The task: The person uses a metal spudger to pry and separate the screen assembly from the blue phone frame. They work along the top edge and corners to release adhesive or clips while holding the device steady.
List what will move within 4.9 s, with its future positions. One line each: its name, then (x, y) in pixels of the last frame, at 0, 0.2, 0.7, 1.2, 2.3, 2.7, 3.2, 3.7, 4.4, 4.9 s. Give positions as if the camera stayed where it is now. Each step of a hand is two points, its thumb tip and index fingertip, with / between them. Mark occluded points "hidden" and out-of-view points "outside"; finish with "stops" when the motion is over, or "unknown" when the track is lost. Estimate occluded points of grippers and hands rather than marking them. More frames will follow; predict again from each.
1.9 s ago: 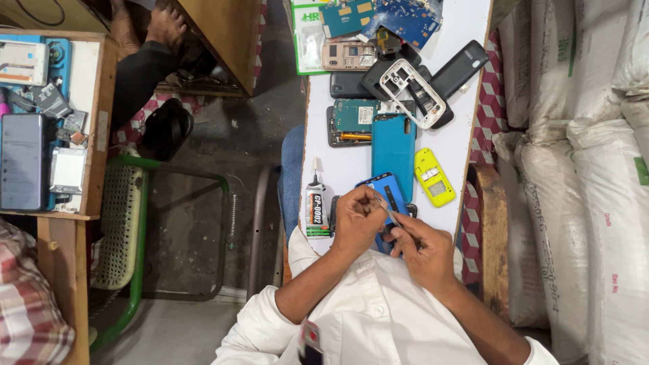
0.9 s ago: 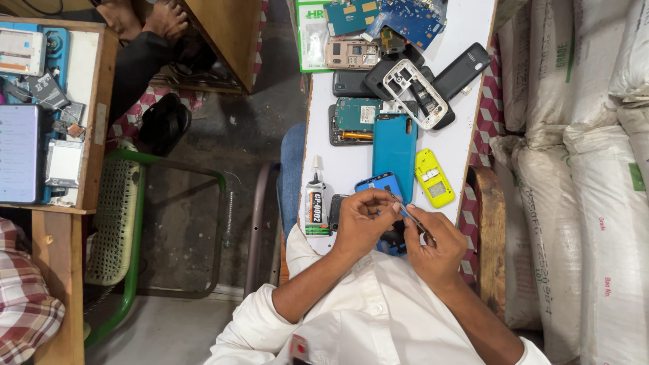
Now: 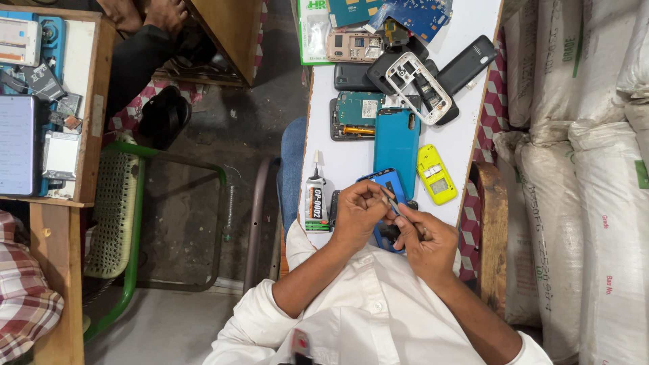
thin metal spudger tool: (402, 216) (401, 217) (400, 215) (368, 206) (350, 222) (339, 216) (363, 216) (378, 217) stops
left hand: (385, 202)/(385, 198) (383, 200)/(384, 197) (388, 195)/(386, 196) (351, 185)/(354, 184) (347, 196)/(352, 193) (343, 203)/(345, 190) (370, 221)/(378, 209) (377, 214)/(392, 215) (378, 214)/(388, 222) (380, 215)/(391, 225)
right hand: (399, 220)/(400, 207) (400, 221)/(397, 207) (401, 219)/(400, 206) (400, 215)/(401, 205) (416, 194)/(416, 184) (416, 191)/(415, 186) (429, 201)/(435, 194) (431, 207)/(433, 198) (413, 213)/(405, 210) (412, 212)/(405, 207)

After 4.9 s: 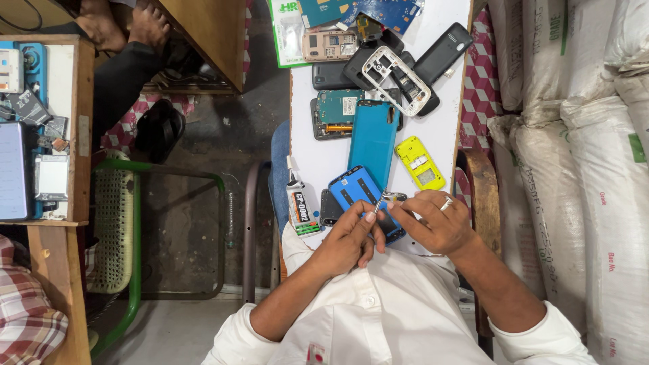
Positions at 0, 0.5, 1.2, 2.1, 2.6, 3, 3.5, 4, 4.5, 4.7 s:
left hand: (369, 212)/(382, 221) (378, 218)/(385, 217) (380, 217)/(384, 219) (380, 217)/(396, 222) (378, 218)/(383, 197) (373, 216)/(371, 202) (379, 224)/(374, 215) (382, 225)/(380, 215) stops
right hand: (398, 206)/(390, 202) (405, 205)/(395, 202) (402, 209)/(393, 204) (436, 196)/(434, 194) (409, 191)/(410, 184) (409, 191)/(406, 184) (391, 214)/(388, 205) (395, 203)/(393, 200) (391, 211)/(391, 200) (391, 204)/(389, 206)

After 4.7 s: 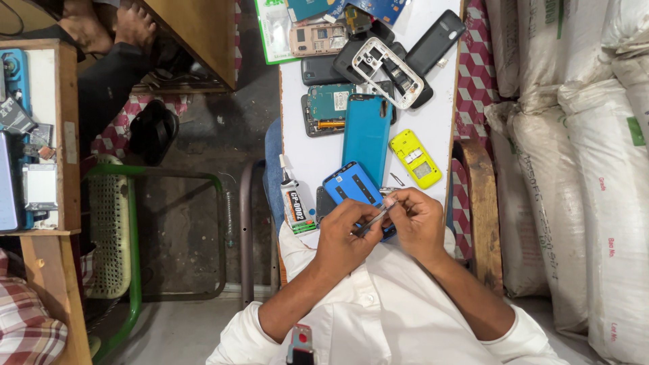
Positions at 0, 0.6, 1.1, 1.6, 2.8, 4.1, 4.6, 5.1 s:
thin metal spudger tool: (373, 220) (373, 218) (376, 218) (369, 222) (373, 232) (405, 227) (450, 209) (420, 218)
left hand: (379, 222)/(376, 212) (378, 218)/(374, 211) (379, 219)/(374, 213) (372, 215)/(375, 215) (374, 220)/(377, 226) (392, 215)/(394, 217) (344, 185)/(338, 171) (345, 172)/(345, 165)
right hand: (388, 201)/(386, 202) (386, 203)/(383, 201) (406, 185)/(390, 197) (419, 196)/(426, 176) (399, 194)/(386, 194) (398, 223)/(402, 217) (450, 202)/(460, 211) (397, 218)/(409, 209)

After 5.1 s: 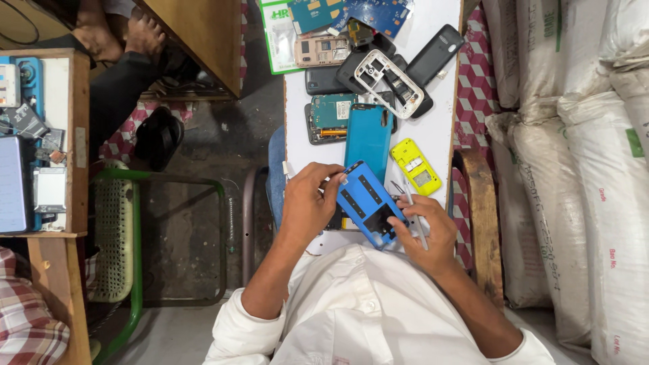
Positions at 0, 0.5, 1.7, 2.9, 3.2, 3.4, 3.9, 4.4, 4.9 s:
thin metal spudger tool: (417, 220) (419, 260) (426, 223) (440, 208) (446, 211) (448, 213) (438, 228) (447, 214) (449, 215)
blue phone frame with black strips: (369, 204) (368, 247) (383, 261) (383, 264) stops
left hand: (343, 175)/(343, 167) (330, 179)/(369, 185) (344, 184)/(383, 199) (342, 179)/(388, 201) (343, 181)/(391, 203) (344, 182)/(391, 203) (344, 183)/(393, 204) (343, 185)/(391, 204) (348, 187)/(395, 204)
right hand: (394, 220)/(406, 211) (393, 259)/(401, 253) (396, 215)/(414, 208) (409, 208)/(422, 200) (413, 211)/(427, 202) (414, 213)/(427, 203) (403, 218)/(417, 213) (414, 215)/(422, 205) (415, 214)/(423, 205)

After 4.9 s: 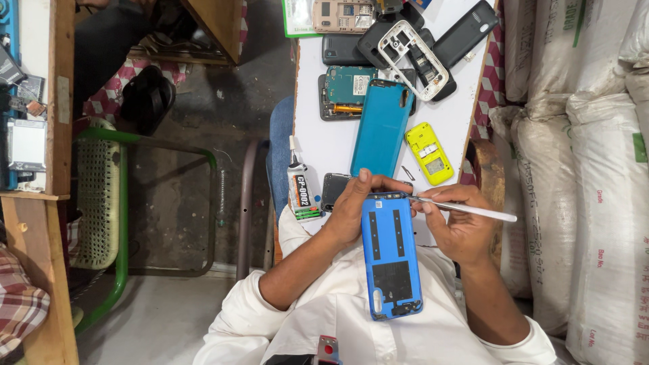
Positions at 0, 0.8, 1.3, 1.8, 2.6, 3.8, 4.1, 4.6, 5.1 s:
thin metal spudger tool: (464, 208) (461, 201) (456, 195) (451, 195) (470, 212) (453, 232) (448, 232) (449, 228) (450, 220)
blue phone frame with black strips: (391, 255) (410, 249) (410, 249) (410, 250) (409, 252) (396, 251) stops
left hand: (364, 171)/(407, 192) (372, 196)/(408, 182) (371, 195)/(409, 183) (371, 199)/(409, 184) (369, 205)/(407, 186) (351, 180)/(403, 186) (352, 169)/(405, 187) stops
right hand: (428, 204)/(438, 196) (429, 194)/(439, 190) (430, 193)/(438, 188) (431, 193)/(436, 191) (437, 205)/(445, 199) (417, 214)/(424, 209) (412, 211)/(426, 210) (415, 210)/(430, 208) (424, 207)/(432, 203)

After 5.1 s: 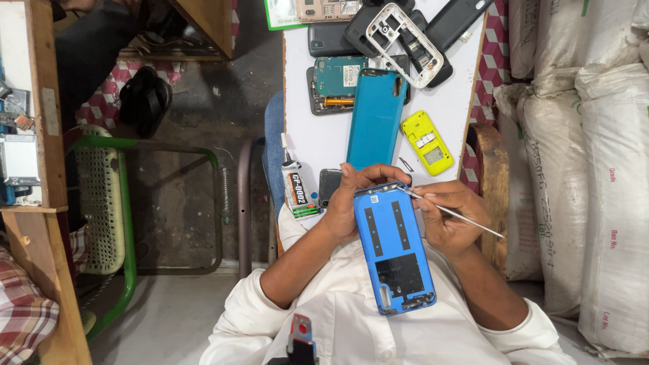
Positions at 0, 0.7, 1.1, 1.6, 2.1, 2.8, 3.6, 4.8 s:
thin metal spudger tool: (451, 213) (493, 221) (452, 235) (456, 225) (448, 230) (453, 223) (426, 213) (494, 193)
blue phone frame with black strips: (394, 248) (390, 250) (391, 253) (392, 254) (388, 253) (388, 253) (389, 241) (372, 228)
left hand: (341, 166)/(404, 181) (336, 172)/(399, 184) (341, 181)/(401, 184) (343, 178)/(403, 187) (337, 165)/(400, 186) (337, 165)/(402, 186) (353, 155)/(402, 175) (340, 137)/(391, 161)
right hand: (423, 200)/(432, 196) (457, 208)/(465, 197) (416, 218)/(423, 215) (414, 213)/(425, 205) (407, 215)/(422, 208) (417, 213)/(430, 203) (401, 192)/(403, 182) (479, 196)/(439, 176)

